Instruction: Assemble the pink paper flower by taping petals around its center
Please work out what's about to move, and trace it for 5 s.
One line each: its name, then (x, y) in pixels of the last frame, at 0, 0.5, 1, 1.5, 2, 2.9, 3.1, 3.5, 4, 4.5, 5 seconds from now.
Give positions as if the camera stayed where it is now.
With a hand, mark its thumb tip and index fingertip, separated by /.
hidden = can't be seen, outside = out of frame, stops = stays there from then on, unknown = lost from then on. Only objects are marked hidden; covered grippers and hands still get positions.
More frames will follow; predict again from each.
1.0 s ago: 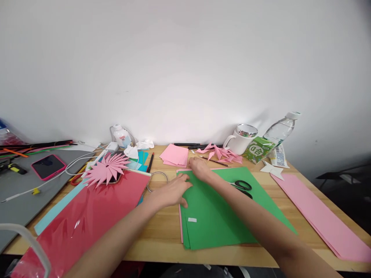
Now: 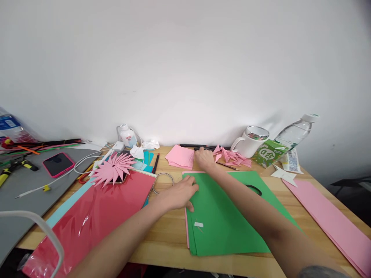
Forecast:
thin roll of white tape: (163, 184) (163, 184) (163, 184) (165, 176) (155, 163) (173, 181) (173, 184) (168, 187) (164, 184) stops
white tape backing scrap: hidden (205, 191) outside hidden hidden hidden hidden hidden hidden hidden hidden
left hand: (193, 213)/(196, 197) (194, 212)/(200, 195) (190, 209)/(197, 193) (167, 183)/(163, 185) (157, 160)/(157, 164) (175, 187)/(172, 191) (178, 188)/(175, 191) (173, 189)/(171, 194) (192, 188)/(191, 192) (180, 168)/(185, 158) (178, 154)/(182, 150)
right hand: (198, 155)/(197, 156) (202, 186)/(201, 189) outside (184, 188)/(175, 187) (157, 187)/(158, 172) outside/(225, 270) unknown

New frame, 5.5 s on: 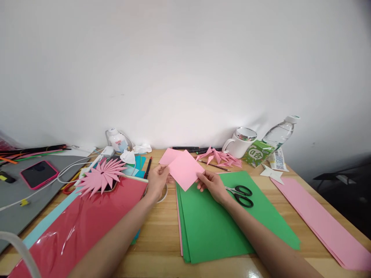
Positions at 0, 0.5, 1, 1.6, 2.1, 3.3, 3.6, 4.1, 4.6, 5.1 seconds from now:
pink paper square: (185, 170) (181, 174) (183, 174) (189, 182) (182, 169) (184, 178) (184, 179) (184, 180) (186, 183) (187, 185)
left hand: (172, 167)/(171, 167) (177, 174)/(176, 176) (164, 163)/(178, 168) (183, 185)/(187, 178) (180, 180)/(181, 176) (182, 179)/(182, 176) (181, 178)/(182, 176) (181, 178)/(182, 176) (183, 180)/(184, 178) (184, 181)/(185, 182)
right hand: (199, 172)/(198, 180) (196, 173)/(196, 179) (199, 171)/(199, 177) (202, 170)/(202, 169) (195, 178)/(193, 179) (192, 180)/(193, 173) (191, 182)/(193, 173) (192, 182)/(193, 175) (192, 183)/(193, 178) (192, 182)/(191, 180)

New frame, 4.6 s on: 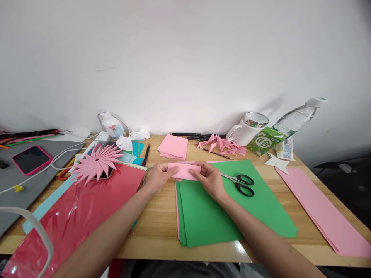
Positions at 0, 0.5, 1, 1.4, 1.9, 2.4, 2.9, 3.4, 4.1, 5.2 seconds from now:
pink paper square: (184, 171) (186, 174) (186, 173) (186, 173) (187, 173) (186, 172) (185, 173) (184, 176) (185, 181) (186, 173)
left hand: (181, 169)/(182, 166) (183, 171)/(184, 170) (181, 167)/(184, 168) (181, 167)/(184, 169) (181, 166)/(184, 168) (180, 166)/(182, 171) (179, 166)/(181, 174) (181, 171)/(181, 172) (183, 174)/(184, 178) (181, 169)/(181, 171)
right hand: (191, 172)/(192, 166) (191, 171)/(191, 169) (192, 170)/(191, 171) (191, 171)/(191, 171) (192, 170)/(193, 169) (191, 169)/(192, 171) (191, 169)/(192, 171) (189, 172)/(190, 173) stops

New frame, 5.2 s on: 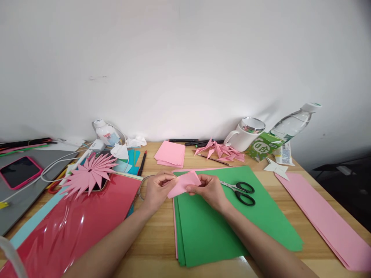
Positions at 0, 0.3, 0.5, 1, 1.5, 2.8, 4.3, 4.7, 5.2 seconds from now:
pink paper square: (184, 184) (180, 181) (180, 181) (179, 179) (183, 182) (182, 177) (180, 175) (181, 176) (185, 184)
right hand: (186, 189)/(190, 186) (188, 185)/(189, 182) (189, 183)/(190, 180) (192, 180)/(192, 176) (184, 191)/(182, 182) (187, 184)/(188, 188) (186, 191)/(188, 189) (185, 193)/(189, 191) (188, 185)/(195, 189)

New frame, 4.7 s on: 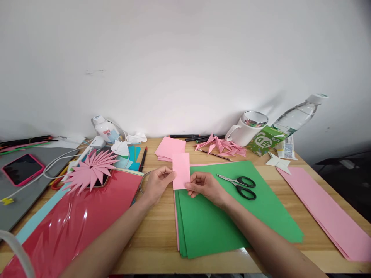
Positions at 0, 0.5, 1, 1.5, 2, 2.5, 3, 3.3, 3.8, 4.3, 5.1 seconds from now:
pink paper square: (181, 171) (185, 179) (185, 178) (186, 181) (184, 187) (184, 190) (182, 180) (176, 173) (180, 176) (183, 175) (185, 172)
left hand: (178, 175)/(175, 178) (180, 177)/(176, 182) (182, 179)/(177, 184) (183, 181)/(177, 185) (185, 181)/(178, 189) (186, 184)/(179, 192) (181, 176)/(178, 184) (176, 170)/(174, 176) (177, 170)/(178, 179) (183, 177)/(184, 166) (182, 177)/(181, 162)
right hand: (186, 187)/(190, 186) (189, 180)/(196, 183) (190, 177)/(195, 181) (193, 173)/(194, 177) (190, 176)/(193, 179) (192, 173)/(193, 178) (187, 179)/(191, 186) (185, 183)/(191, 189) (188, 178)/(188, 178) (189, 177)/(185, 175) (190, 178)/(184, 170)

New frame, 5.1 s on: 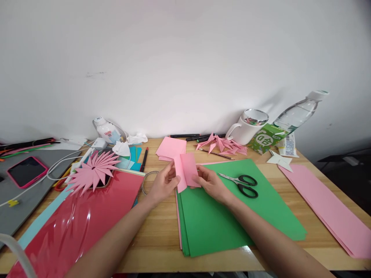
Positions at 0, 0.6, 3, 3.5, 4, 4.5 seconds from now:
pink paper square: (186, 171) (185, 174) (187, 171) (185, 171) (185, 174) (186, 182)
left hand: (183, 176)/(183, 162) (182, 177)/(182, 174) (179, 174)/(182, 167) (179, 174)/(181, 166) (181, 176)/(180, 168) (187, 183)/(189, 175)
right hand: (191, 177)/(186, 169) (191, 175)/(190, 179) unknown

